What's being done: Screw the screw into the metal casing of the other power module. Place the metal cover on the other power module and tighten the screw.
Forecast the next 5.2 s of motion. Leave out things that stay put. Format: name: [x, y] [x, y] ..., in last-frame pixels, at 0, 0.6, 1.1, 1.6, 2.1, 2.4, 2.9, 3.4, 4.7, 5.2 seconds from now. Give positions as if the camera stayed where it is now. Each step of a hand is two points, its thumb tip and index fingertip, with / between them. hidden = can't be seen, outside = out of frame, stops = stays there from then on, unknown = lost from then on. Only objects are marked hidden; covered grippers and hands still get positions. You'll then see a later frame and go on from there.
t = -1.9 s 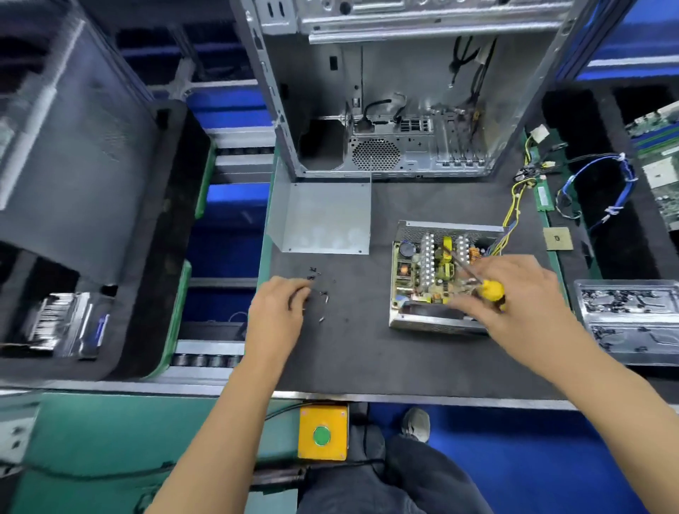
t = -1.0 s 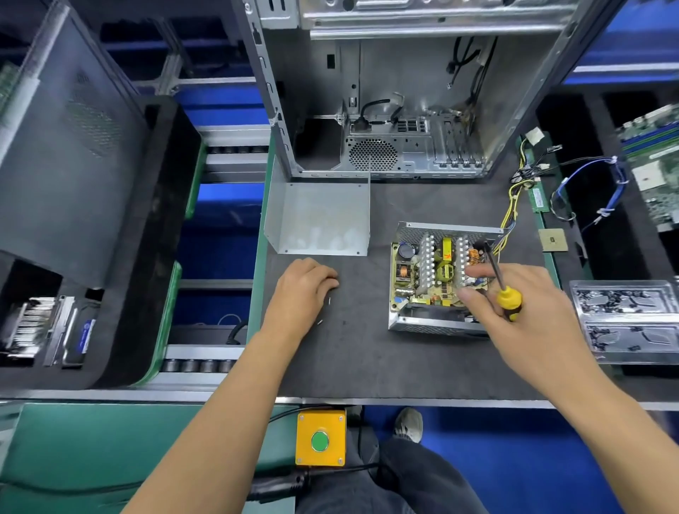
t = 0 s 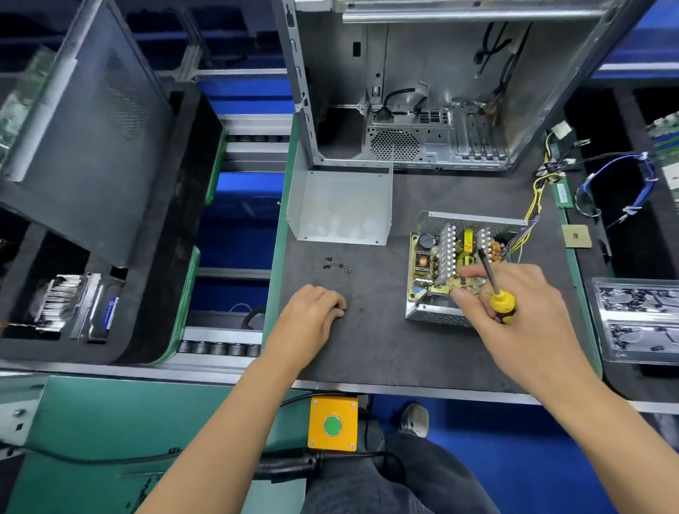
yellow and black screwdriver: [500, 298] [494, 311] [305, 315] [356, 316] [565, 332] [619, 305] [606, 219] [678, 209] [610, 206] [618, 190]
power supply module with metal casing: [463, 267] [463, 267] [463, 267] [463, 267] [470, 273] [491, 284] [500, 273] [518, 263] stops
left hand: [336, 310]/[338, 311] [310, 295]/[315, 300] [282, 289]/[281, 287] [346, 284]/[366, 305] [446, 330]/[428, 283] [471, 293]/[437, 300] [471, 232]/[455, 268] [378, 243]/[393, 228] [483, 212]/[472, 212] [521, 212]/[497, 208]
right hand: [456, 293]/[496, 319] [453, 306]/[494, 334] [305, 320]/[312, 318] [371, 319]/[366, 312] [514, 340]/[555, 347] [555, 299]/[599, 324] [546, 235]/[605, 250] [646, 205]/[640, 243] [614, 203]/[648, 190] [602, 166]/[569, 198]

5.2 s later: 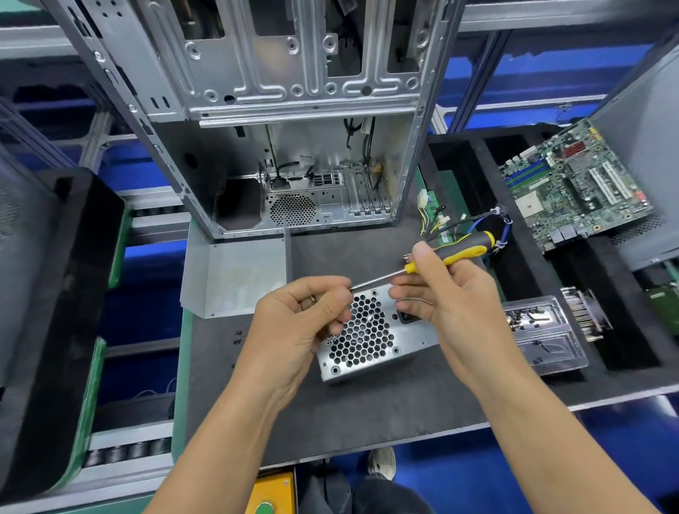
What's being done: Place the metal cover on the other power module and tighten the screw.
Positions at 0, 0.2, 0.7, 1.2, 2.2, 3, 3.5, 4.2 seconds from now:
yellow and black screwdriver: [437, 260] [466, 266] [468, 270] [447, 248] [456, 247] [494, 259] [487, 258] [472, 256]
small silver screw: [351, 288] [392, 277] [396, 281] [365, 270] [360, 273] [392, 271] [388, 275] [379, 287]
left hand: [358, 294]/[351, 285] [303, 245]/[313, 271] [333, 233]/[329, 264] [359, 265]/[384, 262] [355, 272]/[366, 270] [345, 307]/[347, 315] [357, 317]/[350, 311] [350, 318]/[350, 311]
right hand: [418, 244]/[408, 266] [456, 244]/[447, 267] [458, 251]/[447, 272] [432, 228]/[419, 254] [415, 240]/[420, 252] [470, 240]/[462, 254] [461, 242]/[456, 256] [441, 248]/[442, 260]

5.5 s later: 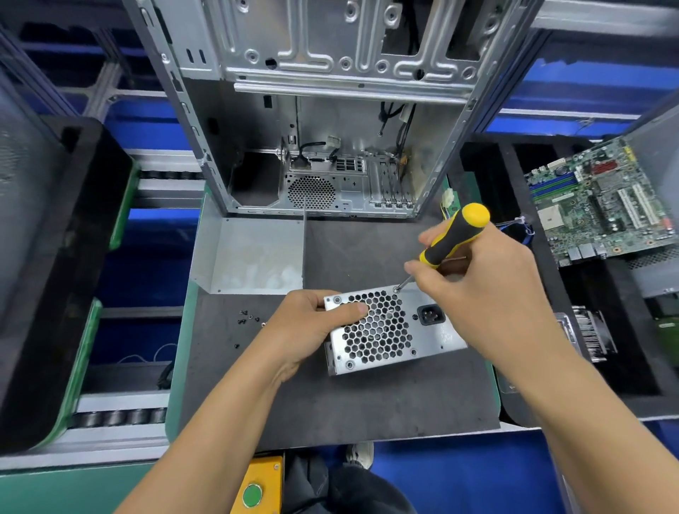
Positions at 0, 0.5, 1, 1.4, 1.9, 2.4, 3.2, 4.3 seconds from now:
yellow and black screwdriver: [446, 244] [436, 238] [434, 249] [426, 266] [446, 268] [434, 266] [422, 274] [422, 269]
power supply module with metal casing: [393, 326] [392, 330] [391, 339] [396, 341] [394, 344] [392, 347] [389, 350] [376, 358]
left hand: [366, 309]/[365, 309] [364, 309]/[366, 309] [364, 306]/[365, 308] [363, 305]/[365, 306] [365, 307]/[364, 309] [364, 308]/[362, 308] [364, 306]/[362, 307] [286, 300]/[293, 302]
right hand: [409, 262]/[432, 247] [442, 233]/[434, 203] [421, 262]/[449, 234] [416, 249]/[462, 241] [457, 276]/[459, 253] [438, 264]/[451, 240] [430, 267]/[458, 264] [420, 276]/[422, 284]

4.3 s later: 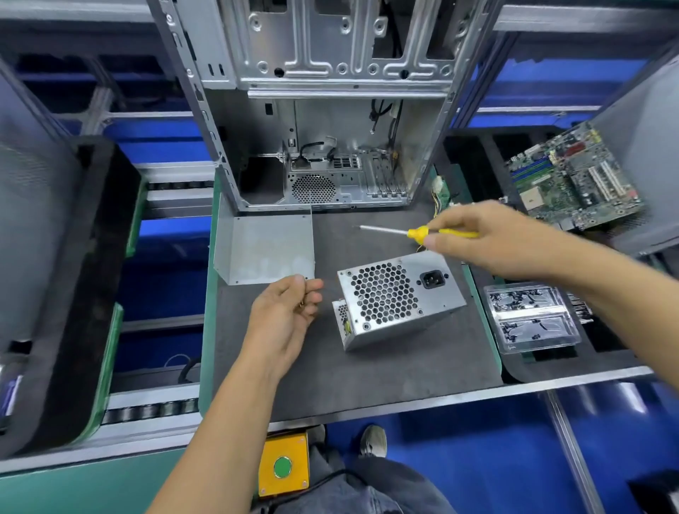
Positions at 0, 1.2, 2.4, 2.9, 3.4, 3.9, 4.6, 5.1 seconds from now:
yellow and black screwdriver: [422, 233] [389, 287] [391, 272] [408, 250] [427, 248] [427, 246] [422, 236] [430, 234]
small silver screw: hidden [318, 279] [321, 276] [339, 273] [356, 270] stops
left hand: [303, 279]/[309, 281] [312, 283]/[324, 280] [317, 277]/[320, 272] [335, 279]/[337, 271] [353, 281]/[357, 275] [324, 265]/[327, 258] [343, 277]/[346, 264] [334, 269]/[347, 279]
right hand: [421, 238]/[423, 247] [389, 290]/[381, 289] [399, 275]/[410, 262] [396, 240]/[395, 250] [422, 233]/[420, 246] [420, 231]/[418, 247] [403, 227]/[406, 240] [417, 221]/[421, 236]

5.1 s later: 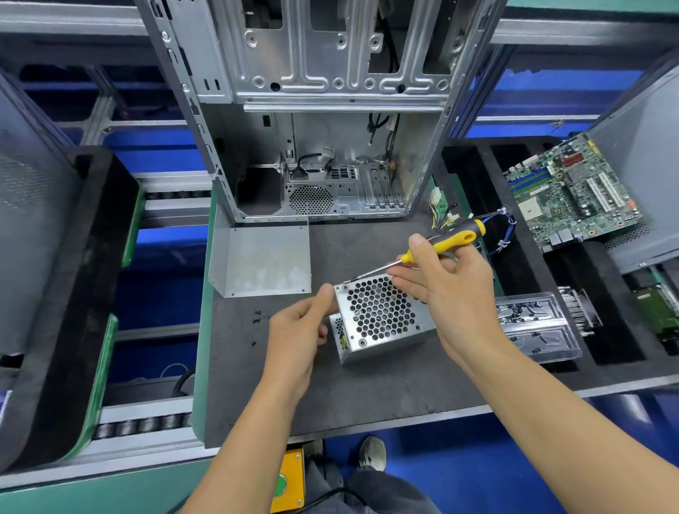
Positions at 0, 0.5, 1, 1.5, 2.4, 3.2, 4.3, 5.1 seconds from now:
yellow and black screwdriver: [426, 249] [424, 255] [408, 243] [397, 239] [392, 236] [398, 230] [404, 228] [366, 235]
left hand: [329, 284]/[343, 293] [335, 284]/[351, 287] [333, 284]/[353, 291] [352, 295]/[357, 286] [346, 294]/[348, 326] [343, 290]/[338, 277] [354, 299]/[343, 279] [347, 295]/[355, 290]
right hand: [413, 236]/[417, 251] [412, 241]/[415, 256] [388, 241]/[402, 246] [375, 240]/[390, 242] [369, 238]/[383, 238] [373, 234]/[386, 235] [368, 258]/[374, 243] [345, 270]/[358, 258]

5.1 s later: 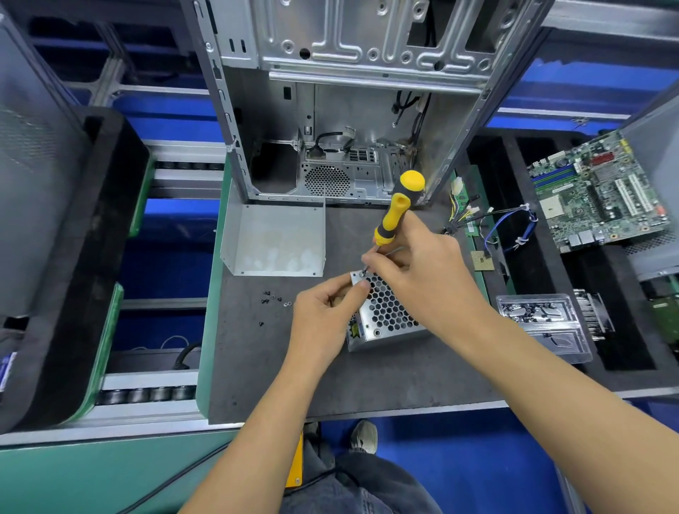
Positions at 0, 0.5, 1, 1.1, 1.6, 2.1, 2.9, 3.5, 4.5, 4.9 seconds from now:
yellow and black screwdriver: [392, 220] [385, 217] [382, 221] [377, 230] [378, 236] [367, 249] [379, 248] [377, 244] [381, 241] [381, 235]
power supply module with metal casing: [393, 311] [394, 311] [414, 300] stops
left hand: [363, 281]/[372, 277] [367, 273]/[369, 263] [370, 274]/[370, 267] [370, 277]/[354, 259] [372, 285]/[374, 280] [373, 286]/[380, 281] [375, 287]/[385, 285] [373, 285]/[382, 282] stops
right hand: [365, 255]/[381, 244] [358, 253]/[374, 239] [379, 215]/[373, 193] [366, 226]/[376, 208] [358, 216]/[388, 198] [344, 226]/[373, 209] [365, 228]/[395, 213] [368, 247]/[382, 213] [359, 216]/[400, 204] [377, 260]/[369, 223]

